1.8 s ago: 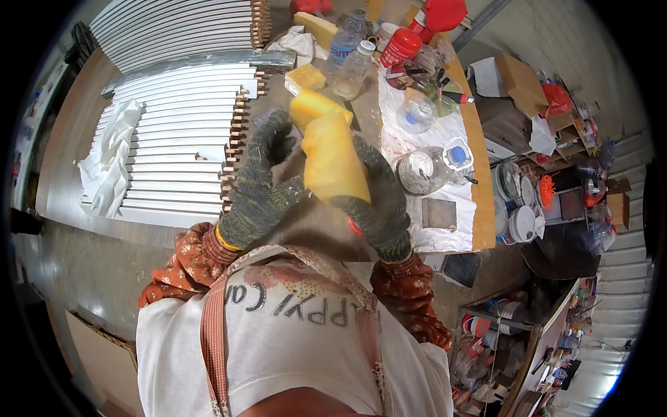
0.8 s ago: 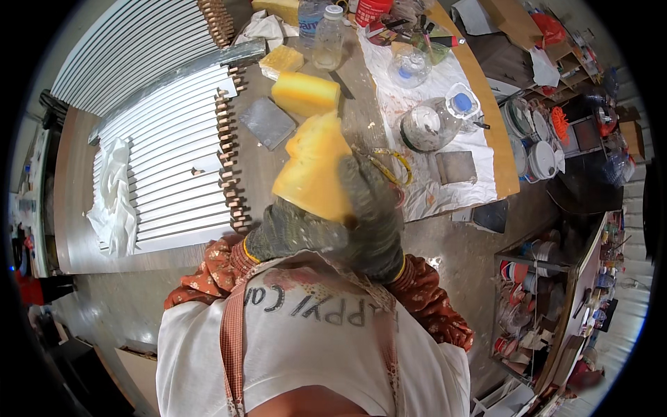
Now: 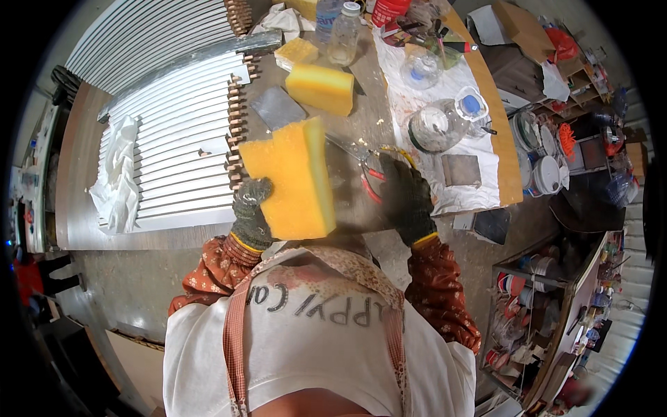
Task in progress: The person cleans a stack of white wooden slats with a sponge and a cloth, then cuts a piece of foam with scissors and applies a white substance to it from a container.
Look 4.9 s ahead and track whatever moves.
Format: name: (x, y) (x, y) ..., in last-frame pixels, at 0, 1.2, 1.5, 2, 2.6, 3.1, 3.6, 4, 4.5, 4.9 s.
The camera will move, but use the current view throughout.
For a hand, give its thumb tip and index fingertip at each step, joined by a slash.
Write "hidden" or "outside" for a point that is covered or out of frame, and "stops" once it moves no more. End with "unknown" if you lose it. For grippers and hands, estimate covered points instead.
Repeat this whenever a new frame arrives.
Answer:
large yellow foam sponge: (294, 179) (294, 181) (295, 182) (292, 187) (320, 222) (310, 228) (361, 182) (376, 176) (381, 168) (382, 163)
scissors with red and yellow handles: (363, 161) (353, 157) (350, 157) (361, 153) (405, 146) stops
large clear plastic bottle with blue cap and handle: (445, 122) (445, 122) (445, 122) (445, 122) (461, 116) (480, 90) (486, 95) stops
metal spatula with black handle: (487, 129) (487, 129) (487, 129) (487, 129) (487, 129) (487, 129) (487, 129) (490, 126) (459, 124) (432, 124)
left hand: (264, 185)/(289, 161) (265, 158)/(305, 157) (284, 165)/(306, 163) (260, 174)/(300, 161) (271, 217)/(272, 198) (293, 223)/(285, 208) (354, 196)/(342, 182) (385, 184)/(364, 164) (388, 167)/(367, 157) (369, 152)/(371, 153)
right hand: (385, 183)/(384, 154) (370, 180)/(371, 149) (365, 183)/(363, 165) (381, 159)/(386, 136) (480, 96)/(481, 78) (497, 66)/(501, 55) (480, 141)/(478, 128) (496, 123)/(492, 117) (436, 122)/(435, 118) (431, 119)/(429, 116)

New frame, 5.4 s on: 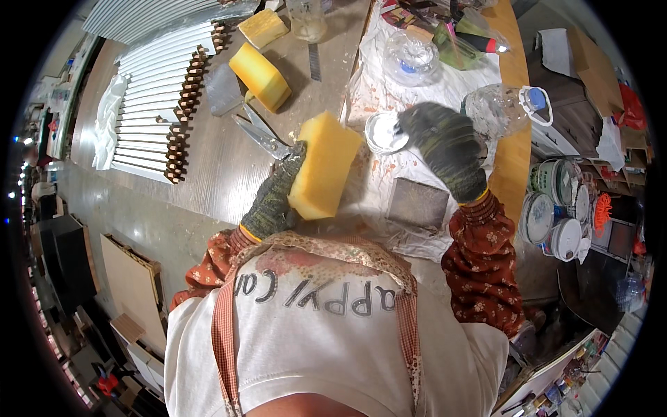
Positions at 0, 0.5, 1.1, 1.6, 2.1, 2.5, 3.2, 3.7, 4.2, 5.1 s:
large yellow foam sponge: (324, 165) (330, 167) (325, 160) (313, 147) (315, 158) (308, 163) (305, 153) (324, 151) (327, 162) (312, 166)
metal spatula with black handle: (398, 129) (418, 128) (397, 142) (350, 148) (383, 128) (371, 111) (399, 140) (424, 130) (390, 122) (370, 118)
left hand: (300, 153)/(318, 149) (303, 157)/(318, 149) (309, 164)/(324, 146) (301, 162)/(313, 141) (354, 165)/(365, 127) (338, 173)/(353, 140) (301, 177)/(305, 143) (322, 169)/(332, 137) (359, 168)/(386, 139) (341, 166)/(367, 141)
right hand: (405, 125)/(408, 117) (439, 126)/(436, 123) (430, 148)/(415, 149) (375, 202)/(376, 170) (414, 134)/(400, 134) (412, 127)/(402, 116) (412, 147)/(409, 140) (449, 146)/(446, 134) (425, 134)/(414, 127) (409, 145)/(402, 131)

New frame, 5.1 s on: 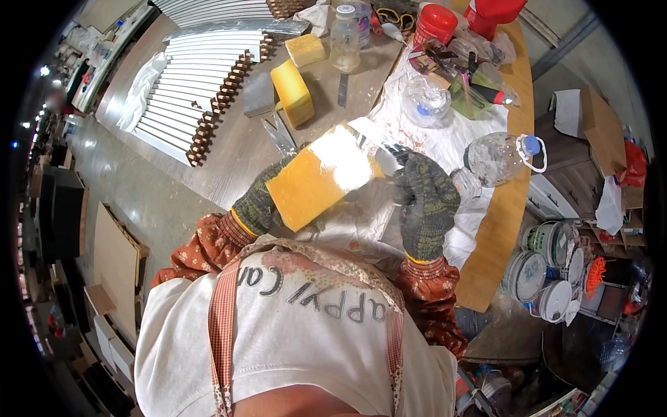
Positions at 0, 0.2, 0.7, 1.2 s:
large yellow foam sponge: (321, 177) (315, 173) (306, 156) (313, 168)
metal spatula with black handle: (379, 142) (377, 147) (337, 180) (358, 157)
left hand: (346, 184)/(374, 164) (331, 179)/(359, 157) (305, 179)/(324, 153) (323, 189)/(346, 164)
right hand: (410, 174)/(406, 161) (410, 174)/(409, 160) (356, 232)/(357, 200) (393, 179)/(386, 166)

